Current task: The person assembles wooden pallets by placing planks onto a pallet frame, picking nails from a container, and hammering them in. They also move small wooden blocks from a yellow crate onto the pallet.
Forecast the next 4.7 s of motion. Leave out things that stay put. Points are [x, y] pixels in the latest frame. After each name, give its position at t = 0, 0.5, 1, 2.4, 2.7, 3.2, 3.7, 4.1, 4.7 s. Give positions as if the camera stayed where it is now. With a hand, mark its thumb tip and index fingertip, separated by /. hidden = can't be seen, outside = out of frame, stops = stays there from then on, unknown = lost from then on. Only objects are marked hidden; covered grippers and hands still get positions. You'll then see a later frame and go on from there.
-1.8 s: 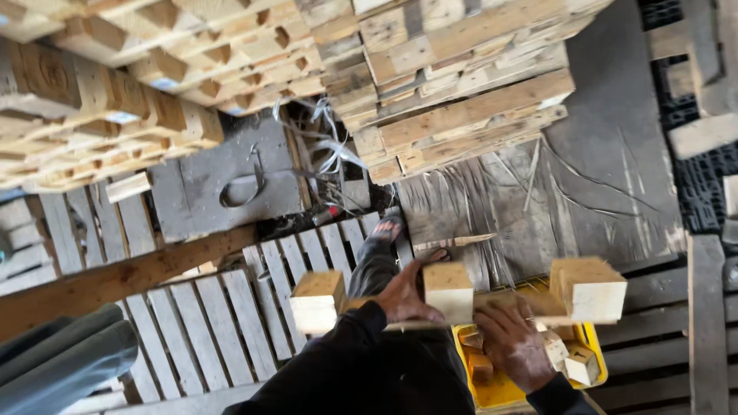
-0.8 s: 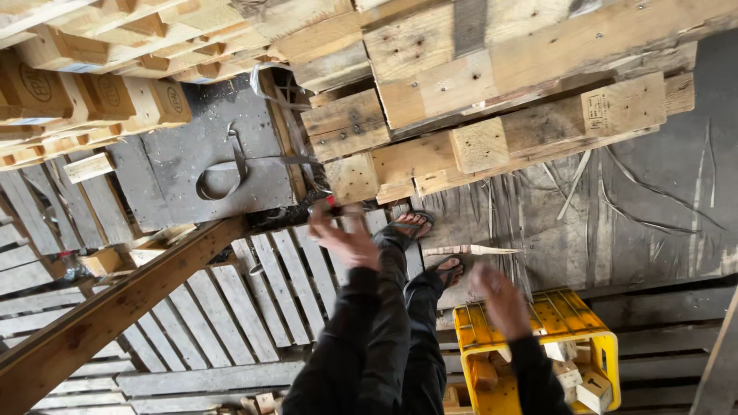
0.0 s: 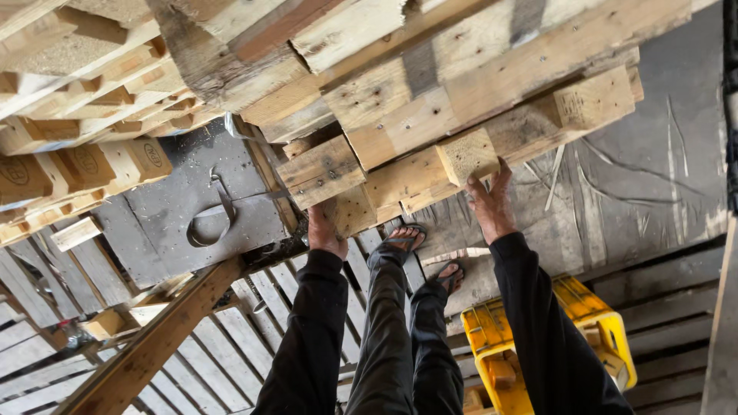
wooden plank with three blocks: [473, 159] [456, 167] [456, 167] hidden hidden hidden hidden hidden hidden
yellowish wooden block: hidden hidden hidden hidden hidden [591, 406] outside outside outside
pinkish wooden block: hidden hidden [540, 402] [540, 402] [545, 399] outside outside outside outside
pale cream wooden block: hidden hidden hidden hidden [550, 387] outside outside outside outside
left hand: [302, 170]/[331, 157] [376, 235]/[363, 235] outside [540, 394]/[581, 377] [546, 399]/[582, 372] outside/[582, 401] outside outside outside
right hand: [450, 148]/[498, 115] [494, 277]/[498, 257] outside [548, 404]/[539, 414] [565, 393]/[554, 409] outside outside outside outside

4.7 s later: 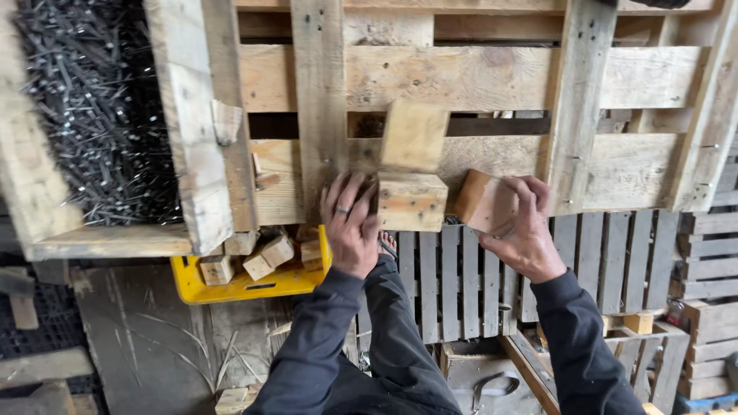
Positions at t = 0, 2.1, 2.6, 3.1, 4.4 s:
pinkish wooden block: [489, 203] hidden hidden [441, 207] hidden
pale cream wooden block: [412, 202] [242, 260] stops
dirty grey wooden block: hidden [169, 222] [235, 242] [341, 273] hidden
left hand: [381, 221]/[365, 180] [172, 210]/[150, 230] [195, 221]/[169, 232] [350, 298]/[317, 258] [275, 322]/[257, 312]

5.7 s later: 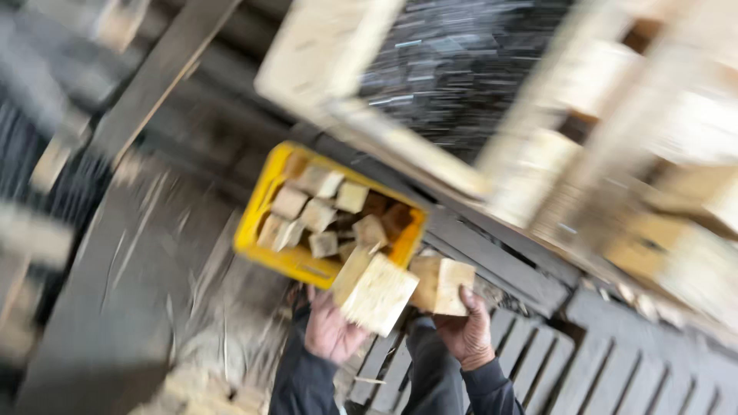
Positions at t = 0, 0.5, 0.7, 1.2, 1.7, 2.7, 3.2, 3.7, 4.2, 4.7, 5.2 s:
yellowish wooden block: [698, 194] [698, 194] [698, 194] [698, 194] [698, 194] [721, 217] outside [684, 45] stops
pale cream wooden block: [375, 290] outside outside [698, 212] [698, 144] outside outside outside outside outside hidden
tan wooden block: [442, 285] outside [718, 353] [731, 336] outside outside stops
left hand: [333, 300]/[362, 278] outside outside/[714, 316] [676, 261]/[717, 175] [644, 182]/[716, 101] [677, 74]/outside [654, 62]/[625, 9] [700, 89]/[634, 14] [692, 99]/[614, 22] [688, 99]/[603, 28] [692, 95]/[596, 27]
right hand: [464, 297]/[447, 279] outside outside outside outside [687, 242]/outside [729, 66]/outside outside outside outside [692, 399]/[675, 377]

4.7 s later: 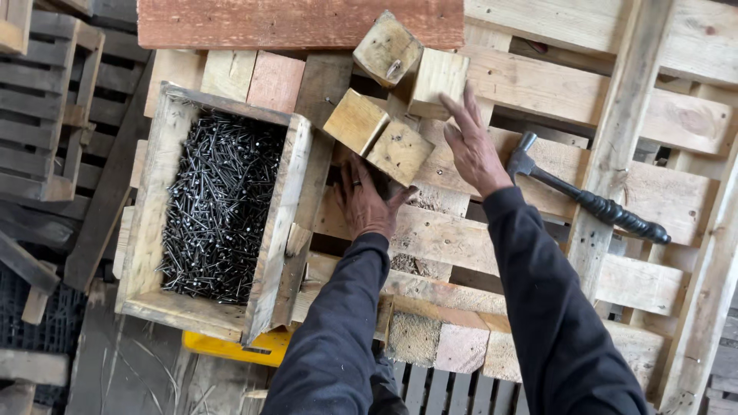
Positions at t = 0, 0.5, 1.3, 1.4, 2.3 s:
left hand: [416, 188]/[349, 152] [410, 190]/[339, 157] outside/[287, 406] [274, 398]/[271, 388] [212, 295]/[194, 284]
right hand: [449, 125]/[448, 90] [455, 406]/[452, 390] [288, 387]/[288, 378] [275, 350]/[279, 338] [263, 347]/[276, 315]

